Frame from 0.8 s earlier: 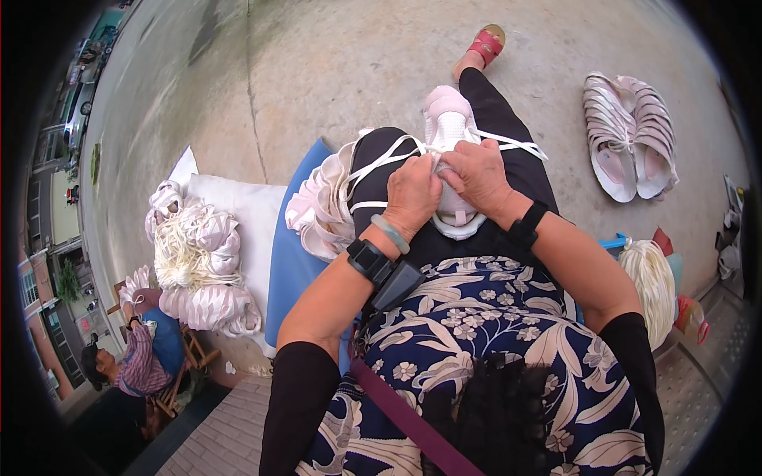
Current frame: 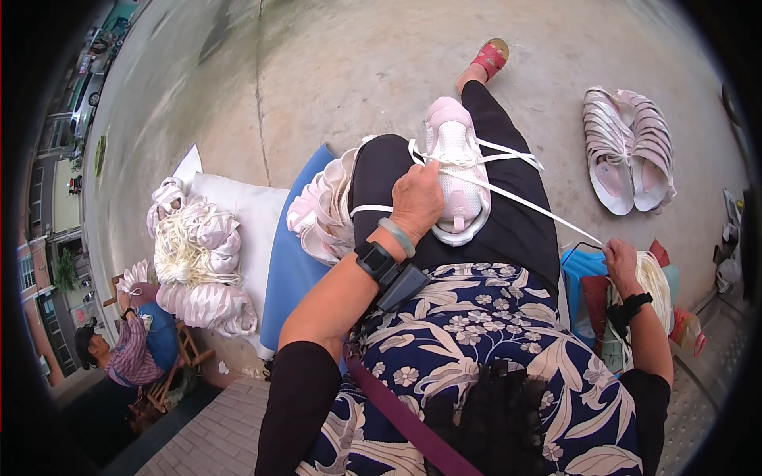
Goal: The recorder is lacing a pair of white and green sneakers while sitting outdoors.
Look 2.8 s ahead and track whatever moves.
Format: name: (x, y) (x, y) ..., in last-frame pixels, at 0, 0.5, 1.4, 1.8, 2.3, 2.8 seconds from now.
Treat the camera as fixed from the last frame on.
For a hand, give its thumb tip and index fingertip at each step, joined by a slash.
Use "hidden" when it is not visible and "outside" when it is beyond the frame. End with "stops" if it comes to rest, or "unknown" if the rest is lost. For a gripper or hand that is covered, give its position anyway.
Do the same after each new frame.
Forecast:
white shoelace: (479, 182) (472, 181) (445, 173) (482, 186) (469, 177) (471, 178)
left hand: (434, 182)/(436, 167) (441, 168)/(446, 153) (397, 144)/(403, 140) (428, 169)/(430, 161) (463, 169)/(464, 164) (455, 169)/(455, 169)
right hand: (602, 246)/(606, 248) (521, 201)/(522, 185) (510, 202)/(510, 205) (577, 237)/(581, 244) (471, 193)/(472, 157) (482, 169)/(483, 170)

